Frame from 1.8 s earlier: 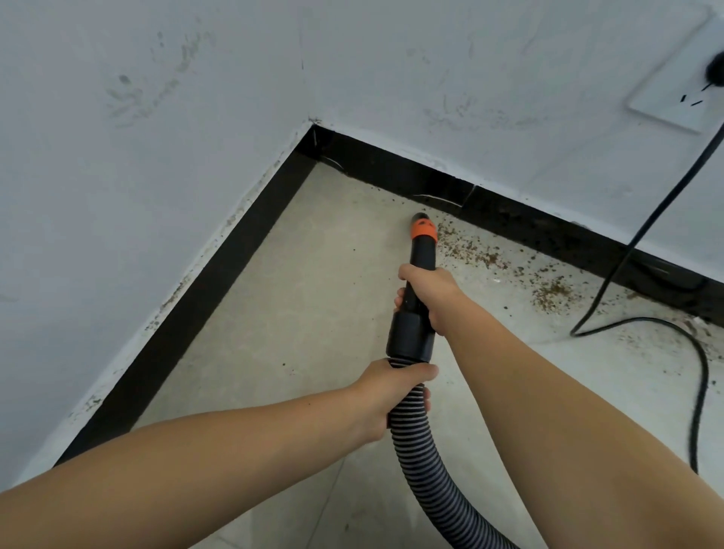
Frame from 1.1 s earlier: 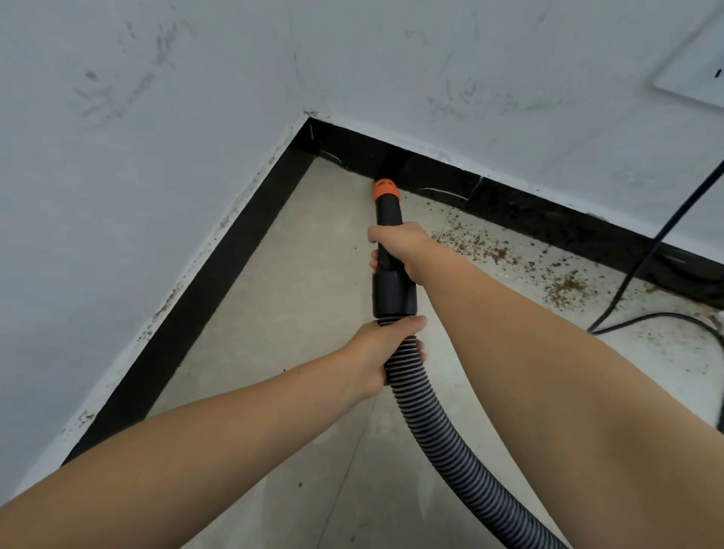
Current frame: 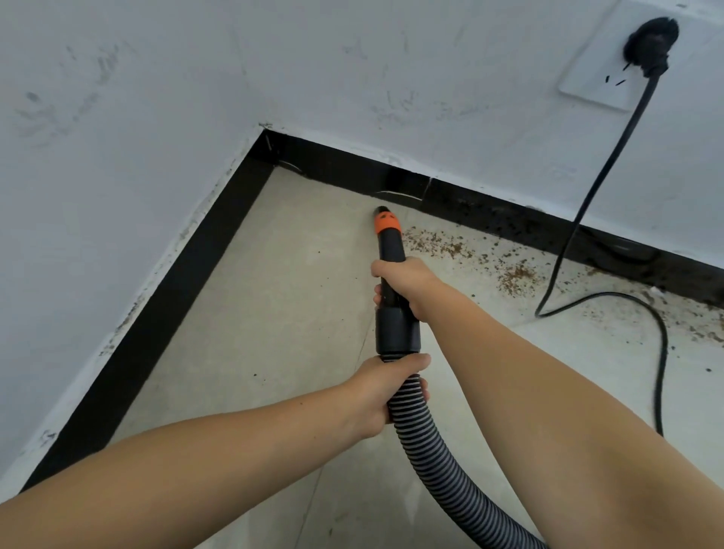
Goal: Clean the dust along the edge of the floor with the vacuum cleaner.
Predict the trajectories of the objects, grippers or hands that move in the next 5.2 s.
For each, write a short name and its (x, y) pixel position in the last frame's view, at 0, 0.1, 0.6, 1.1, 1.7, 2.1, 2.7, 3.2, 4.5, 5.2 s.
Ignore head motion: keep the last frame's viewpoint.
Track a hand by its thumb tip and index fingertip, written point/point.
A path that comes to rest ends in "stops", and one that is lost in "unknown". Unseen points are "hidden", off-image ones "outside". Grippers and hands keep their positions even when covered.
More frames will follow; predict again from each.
vacuum hose with orange-trimmed nozzle: (397, 332) (386, 339) (448, 362) (427, 379) (455, 408) (475, 425) (496, 458) (455, 478) (376, 342) (500, 442)
left hand: (431, 361)/(425, 367) (422, 367)/(418, 373) (483, 403)/(473, 407) (468, 418)/(456, 422) (498, 456)/(484, 457) (517, 484)/(500, 479) (556, 520)/(536, 517) (514, 527)/(498, 527) (418, 370)/(410, 379) (546, 503)/(530, 503)
right hand: (371, 275)/(380, 274) (356, 281)/(364, 279) (426, 300)/(434, 299) (388, 317)/(397, 316) (413, 341)/(421, 340) (441, 354)/(449, 357) (432, 386)/(443, 388) (384, 412)/(395, 408) (332, 294)/(341, 291) (460, 367)/(467, 366)

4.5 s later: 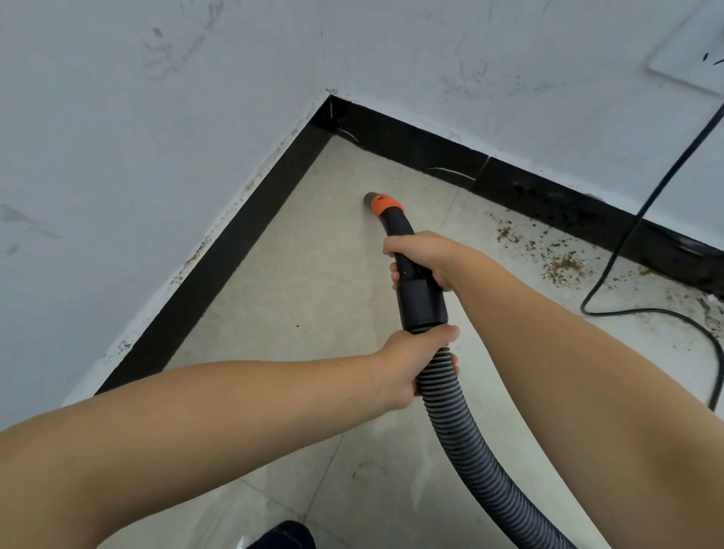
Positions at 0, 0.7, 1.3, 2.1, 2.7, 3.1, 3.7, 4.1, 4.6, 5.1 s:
vacuum hose with orange-trimmed nozzle: (421, 306) (535, 413) (576, 410) (585, 395) (584, 388) (588, 380) (538, 348) (607, 374) (571, 344) (534, 323)
left hand: (461, 335)/(451, 343) (577, 473)/(561, 471) (619, 468)/(598, 463) (627, 448)/(607, 444) (619, 440)/(603, 436) (625, 430)/(606, 426) (571, 388)/(558, 389) (638, 420)/(619, 415) (603, 381)/(589, 381) (568, 359)/(555, 362)
right hand: (383, 256)/(391, 255) (501, 339)/(508, 341) (548, 336)/(554, 339) (554, 325)/(562, 330) (565, 321)/(570, 325) (564, 314)/(571, 318) (515, 286)/(520, 289) (589, 310)/(595, 314) (551, 283)/(556, 286) (507, 265)/(514, 267)

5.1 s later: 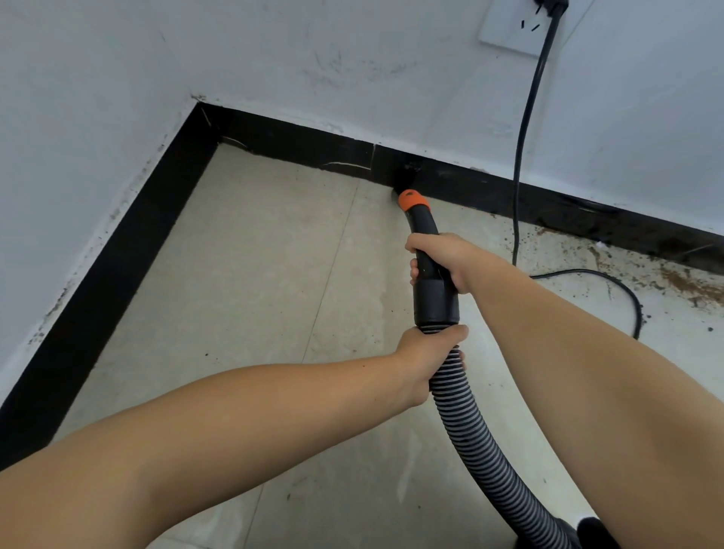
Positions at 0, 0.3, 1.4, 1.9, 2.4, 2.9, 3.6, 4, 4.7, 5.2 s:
vacuum hose with orange-trimmed nozzle: (436, 303) (446, 312) (482, 399) (697, 491) outside outside outside (701, 445) (634, 429) (658, 406)
black power cord: (515, 258) (515, 258) (515, 258) (515, 258) (515, 258) (598, 295) (470, 383) (413, 342) (456, 329) (456, 329)
left hand: (467, 333)/(458, 338) (477, 345)/(467, 348) (521, 445)/(510, 444) outside outside (607, 309)/(592, 302) (449, 376)/(445, 366) (393, 322)/(393, 320) (693, 461)/(667, 457) (715, 454)/(696, 456)
right hand: (403, 251)/(411, 251) (414, 259)/(422, 259) (449, 326)/(457, 327) (614, 379)/(623, 381) outside outside (715, 333)/(718, 336) (647, 366)/(649, 365) (580, 355)/(586, 353) (614, 337)/(616, 340)

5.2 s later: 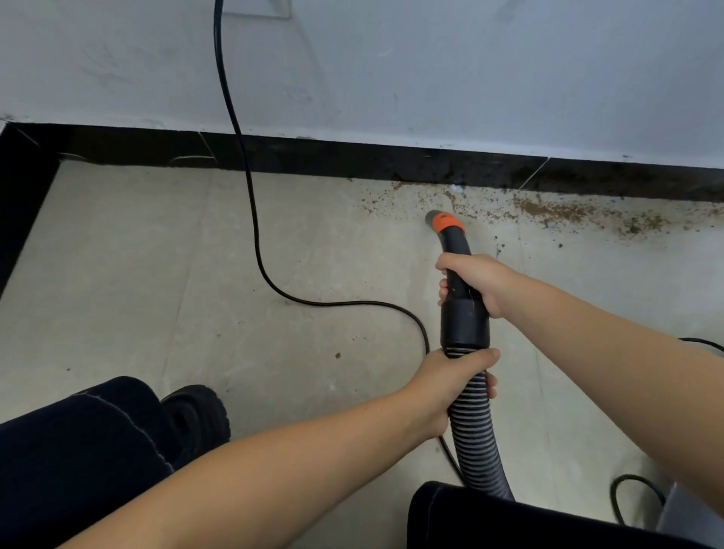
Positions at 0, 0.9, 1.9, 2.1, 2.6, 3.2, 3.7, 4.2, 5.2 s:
vacuum hose with orange-trimmed nozzle: (465, 325) (457, 297) (455, 284) (441, 285) (410, 281) (356, 271) (434, 291) (533, 402) (539, 460)
left hand: (498, 355)/(489, 361) (487, 324)/(478, 330) (480, 309)/(470, 313) (468, 309)/(460, 312) (439, 303)/(432, 308) (389, 287)/(381, 294) (467, 318)/(457, 324) (576, 450)/(563, 453) (594, 524)/(577, 530)
right hand: (432, 271)/(440, 273) (427, 248)/(435, 250) (433, 234)/(439, 237) (415, 236)/(421, 238) (377, 235)/(383, 236) (318, 228)/(325, 227) (406, 242)/(413, 242) (493, 331)/(501, 332) (483, 377)/(488, 374)

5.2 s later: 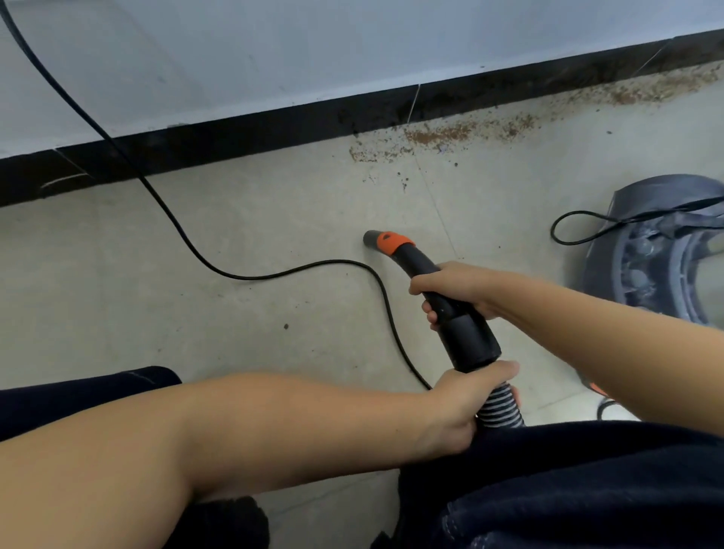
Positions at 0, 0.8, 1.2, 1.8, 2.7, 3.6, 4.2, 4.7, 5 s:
vacuum hose with orange-trimmed nozzle: (469, 342) (462, 302) (442, 274) (460, 258) (450, 235) (410, 242) (434, 215) (429, 229) (417, 215)
left hand: (518, 372)/(507, 382) (498, 329)/(489, 335) (475, 295)/(468, 301) (489, 283)/(480, 286) (478, 256)/(469, 260) (440, 260)/(433, 267) (461, 232)/(454, 237) (457, 247)/(449, 251) (443, 234)/(435, 238)
right hand: (410, 294)/(415, 291) (424, 253)/(429, 251) (406, 227)/(412, 225) (434, 212)/(441, 213) (426, 191)/(432, 193) (376, 196)/(382, 197) (410, 171)/(416, 174) (399, 184)/(405, 186) (391, 172)/(398, 174)

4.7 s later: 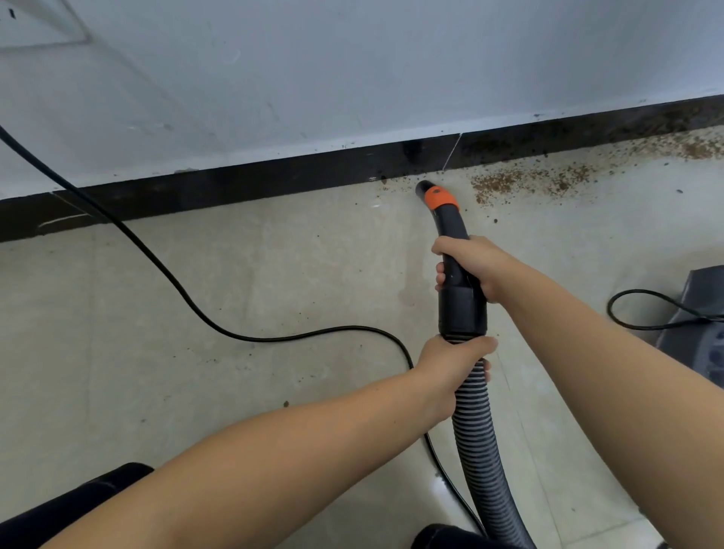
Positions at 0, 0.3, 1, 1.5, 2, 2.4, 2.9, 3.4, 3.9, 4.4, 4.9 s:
vacuum hose with orange-trimmed nozzle: (463, 312) (449, 294) (456, 306) (470, 337) (468, 334) (520, 377) (507, 332) (495, 302) (554, 288) (546, 291) (521, 310)
left hand: (497, 343)/(485, 345) (480, 324)/(470, 328) (490, 336)/(477, 339) (505, 374)/(493, 375) (503, 375)/(491, 375) (558, 430)/(541, 426) (533, 385)/(516, 382) (522, 341)/(506, 342) (578, 323)/(563, 321) (571, 328)/(556, 325) (552, 354)/(534, 352)
right hand: (429, 253)/(436, 254) (421, 237)/(429, 239) (424, 250)/(431, 251) (439, 274)/(446, 277) (440, 274)/(446, 277) (486, 310)/(493, 311) (490, 273)/(495, 277) (483, 245)/(488, 249) (548, 236)/(552, 241) (534, 236)/(540, 240) (489, 253)/(498, 258)

